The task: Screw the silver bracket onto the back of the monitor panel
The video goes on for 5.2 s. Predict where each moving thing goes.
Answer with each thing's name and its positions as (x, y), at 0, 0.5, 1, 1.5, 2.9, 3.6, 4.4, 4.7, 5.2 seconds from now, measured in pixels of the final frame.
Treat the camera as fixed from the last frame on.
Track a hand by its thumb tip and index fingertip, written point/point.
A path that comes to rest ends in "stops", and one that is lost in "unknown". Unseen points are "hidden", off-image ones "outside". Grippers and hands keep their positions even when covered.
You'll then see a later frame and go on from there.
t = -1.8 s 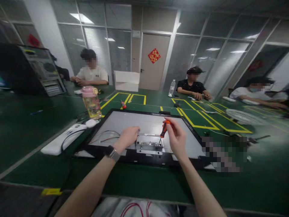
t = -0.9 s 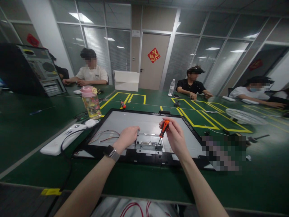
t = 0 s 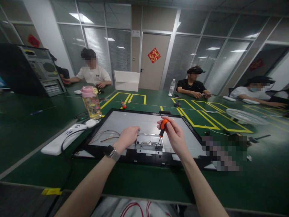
orange and black screwdriver: (162, 131) (164, 131) (164, 131) (157, 131) (146, 131) (148, 132) stops
right hand: (167, 122)/(162, 118) (170, 123)/(163, 118) (166, 129)/(164, 119) (159, 127)/(161, 120) (146, 129)/(144, 120) (147, 126)/(148, 123) (153, 125)/(148, 119) (153, 125)/(148, 119) (156, 124)/(150, 115)

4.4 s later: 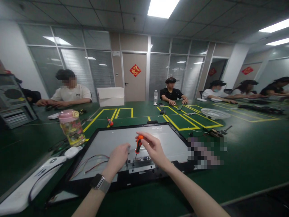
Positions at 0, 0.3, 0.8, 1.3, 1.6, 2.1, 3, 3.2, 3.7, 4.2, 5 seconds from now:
right hand: (142, 140)/(136, 134) (141, 140)/(136, 135) (144, 138)/(138, 129) (143, 138)/(138, 133) (144, 137)/(138, 132) (144, 137)/(136, 135) (143, 138)/(139, 135) (144, 137)/(140, 135) (144, 139)/(141, 138) (143, 139)/(141, 137) (144, 136)/(140, 133)

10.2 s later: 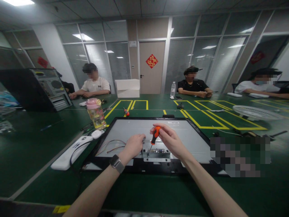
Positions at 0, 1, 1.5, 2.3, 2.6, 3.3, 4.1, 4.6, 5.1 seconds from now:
right hand: (160, 130)/(154, 126) (161, 128)/(156, 125) (161, 130)/(157, 129) (157, 134)/(156, 129) (156, 136)/(156, 131) (159, 132)/(154, 124) (156, 133)/(156, 125) stops

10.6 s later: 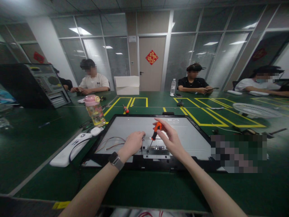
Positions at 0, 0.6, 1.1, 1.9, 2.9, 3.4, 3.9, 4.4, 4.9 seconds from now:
orange and black screwdriver: (154, 135) (166, 133) stops
right hand: (157, 131)/(154, 121) (163, 126)/(163, 120) (163, 126)/(163, 121) (169, 120)/(167, 124) (167, 122)/(165, 123) (166, 122)/(162, 120) (168, 122)/(163, 119) (167, 122)/(162, 120) (169, 120)/(161, 118)

